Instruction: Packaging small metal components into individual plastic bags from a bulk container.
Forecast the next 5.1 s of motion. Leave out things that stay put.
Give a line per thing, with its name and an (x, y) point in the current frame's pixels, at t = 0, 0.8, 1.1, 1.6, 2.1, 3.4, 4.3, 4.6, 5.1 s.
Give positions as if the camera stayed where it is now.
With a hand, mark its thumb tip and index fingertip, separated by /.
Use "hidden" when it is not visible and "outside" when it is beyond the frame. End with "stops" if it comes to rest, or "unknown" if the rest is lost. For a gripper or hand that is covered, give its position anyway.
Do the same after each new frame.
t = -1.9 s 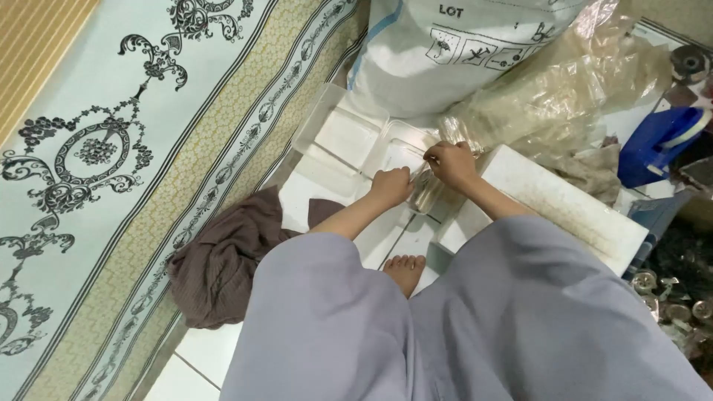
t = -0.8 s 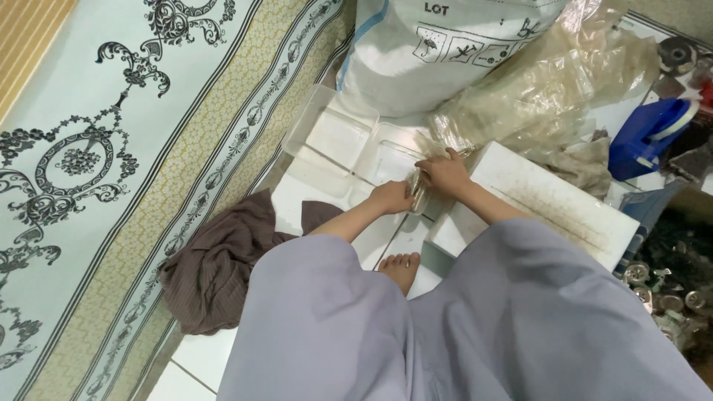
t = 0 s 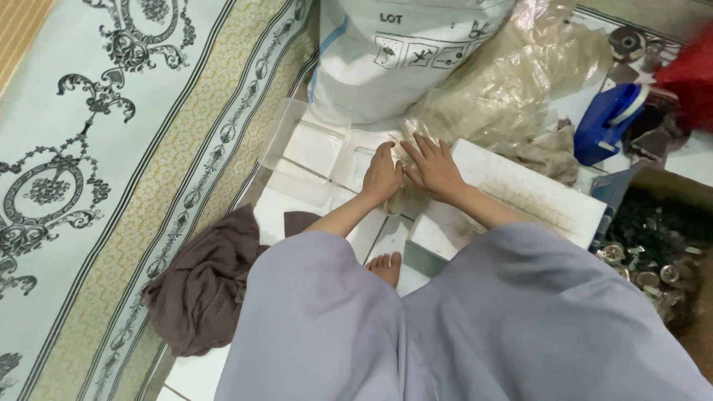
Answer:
round silver metal disc: hidden hidden hidden hidden hidden hidden (593, 258) (595, 255) (564, 219)
left hand: (397, 163)/(392, 145) (558, 202)/(556, 175) (600, 256)/(618, 233) (543, 286)/(562, 270) (546, 277)/(547, 275) (609, 266)/(596, 264) (614, 263)/(600, 245) (610, 257)/(605, 252) (583, 224)/(592, 224)
right hand: (403, 168)/(404, 143) (565, 222)/(584, 192) (613, 264)/(636, 241) (587, 315)/(604, 293) (598, 311)/(594, 288) (615, 287)/(608, 286) (616, 269)/(615, 269) (624, 268)/(620, 267) (596, 237)/(598, 234)

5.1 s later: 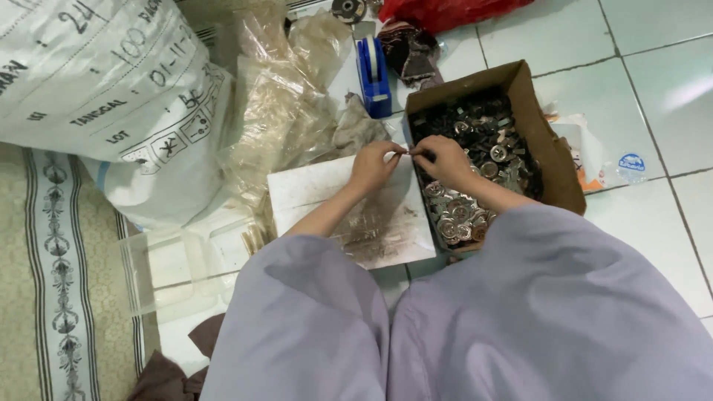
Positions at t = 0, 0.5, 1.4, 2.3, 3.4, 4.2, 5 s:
round silver metal disc: (405, 153) (392, 162) stops
round silver metal disc: hidden hidden hidden (468, 169) (379, 167) (390, 161) (371, 161)
left hand: (396, 156)/(403, 151) (385, 177)/(391, 163) (459, 184)/(463, 168) (459, 182)/(458, 172) (373, 182)/(376, 170) (382, 177)/(379, 159) (445, 194)/(448, 173)
right hand: (416, 157)/(415, 154) (395, 162)/(396, 164) (478, 179)/(474, 149) (471, 174)/(468, 172) (392, 172)/(385, 162) (393, 177)/(389, 156) (464, 195)/(462, 173)

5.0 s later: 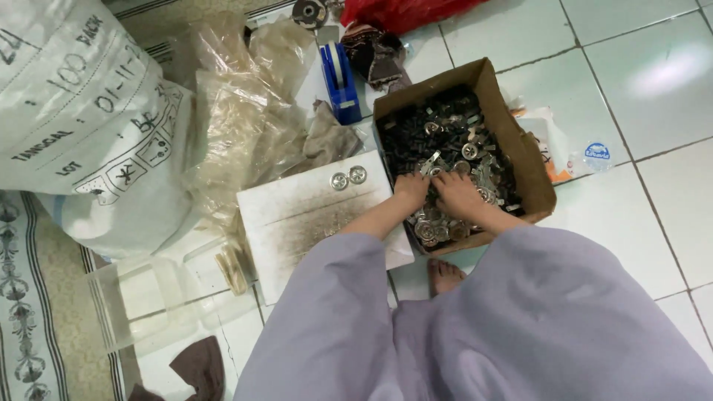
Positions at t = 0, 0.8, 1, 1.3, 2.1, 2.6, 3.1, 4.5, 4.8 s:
round silver metal disc: hidden (431, 163) (415, 150) (360, 164) (318, 187) (317, 182) hidden (315, 184) (315, 184)
left hand: (422, 200)/(423, 179) (427, 172)/(426, 163) (413, 151)/(413, 146) (357, 166)/(359, 159) (320, 197)/(322, 183) (332, 202)/(330, 181) (342, 200)/(343, 179) (428, 191)/(427, 181) (426, 195)/(424, 181)
right hand: (439, 202)/(435, 180) (435, 167)/(435, 161) (418, 150)/(421, 149) (372, 164)/(370, 157) (341, 191)/(334, 182) (348, 197)/(343, 181) (358, 191)/(355, 175) (443, 197)/(439, 174) (437, 183)/(432, 171)

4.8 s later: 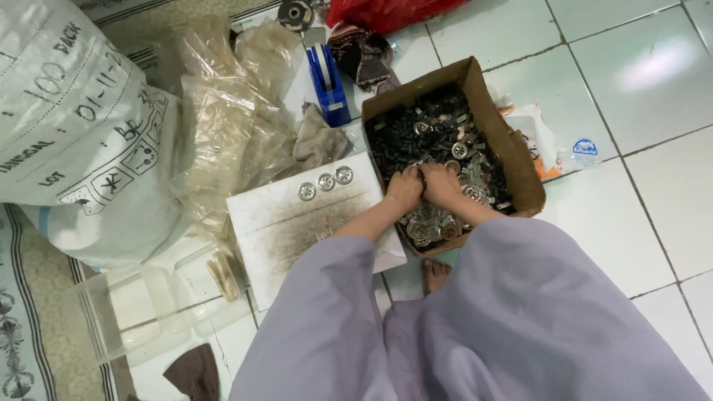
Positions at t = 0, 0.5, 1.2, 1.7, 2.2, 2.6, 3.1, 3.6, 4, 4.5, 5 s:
round silver metal disc: hidden hidden hidden hidden hidden hidden hidden hidden hidden (404, 153) (340, 176)
left hand: (417, 195)/(414, 181) (422, 198)/(423, 170) (349, 196)/(348, 190) (347, 209)/(349, 187) (348, 213)/(349, 189) (370, 197)/(370, 174) (416, 195)/(416, 178) (411, 193)/(412, 182) (409, 195)/(408, 191) (405, 157)/(403, 148) (341, 182)/(337, 176)
right hand: (427, 183)/(421, 171) (429, 191)/(424, 177) (360, 189)/(354, 187) (356, 188)/(351, 188) (367, 198)/(349, 190) (390, 174)/(376, 154) (435, 192)/(425, 173) (428, 190)/(425, 172) (428, 192)/(427, 179) (408, 150)/(410, 147) (345, 176)/(348, 167)

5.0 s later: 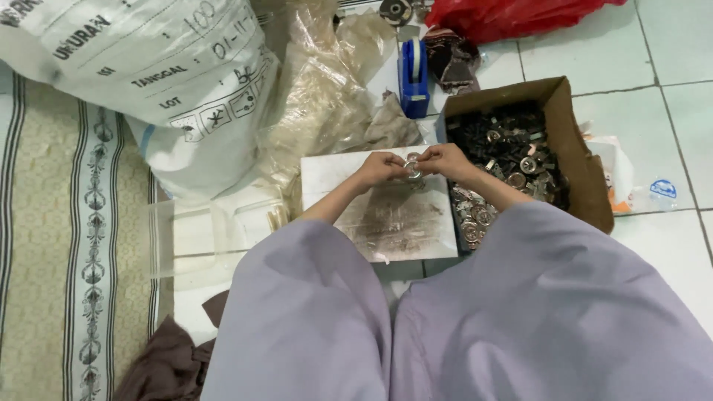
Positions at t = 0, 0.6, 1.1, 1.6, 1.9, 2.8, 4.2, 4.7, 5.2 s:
round silver metal disc: (411, 167) (394, 188) (399, 191) (412, 188) (403, 184) stops
round silver metal disc: hidden hidden hidden hidden hidden (483, 195) (424, 169) (377, 190) (386, 192)
left hand: (408, 173)/(404, 167) (392, 193)/(385, 187) (399, 205)/(400, 189) (408, 196)/(410, 176) (476, 188)/(479, 172) (464, 205)/(461, 202) (421, 178)/(420, 171) (371, 197)/(373, 187) (379, 204)/(382, 191)
right hand: (414, 169)/(417, 162) (405, 186)/(408, 179) (420, 208)/(420, 189) (425, 193)/(422, 178) (486, 172)/(493, 158) (487, 206)/(487, 194) (430, 175)/(426, 160) (390, 196)/(391, 192) (405, 205)/(392, 192)

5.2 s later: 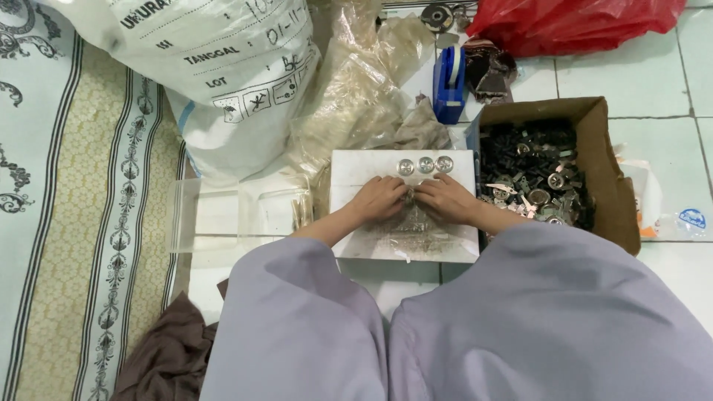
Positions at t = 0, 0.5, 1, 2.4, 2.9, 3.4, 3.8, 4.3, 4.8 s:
left hand: (399, 203)/(403, 190) (404, 202)/(411, 185) (410, 186)/(412, 168) (418, 182)/(417, 165) (489, 194)/(492, 178) (472, 224)/(478, 207) (476, 211)/(481, 200) (483, 213)/(484, 204) (509, 190)/(506, 181)
right hand: (424, 207)/(412, 193) (433, 202)/(430, 187) (441, 186)/(438, 172) (438, 188)/(440, 171) (502, 188)/(504, 170) (506, 227)/(508, 207) (496, 225)/(501, 199) (497, 226)/(501, 221) (521, 193)/(519, 197)

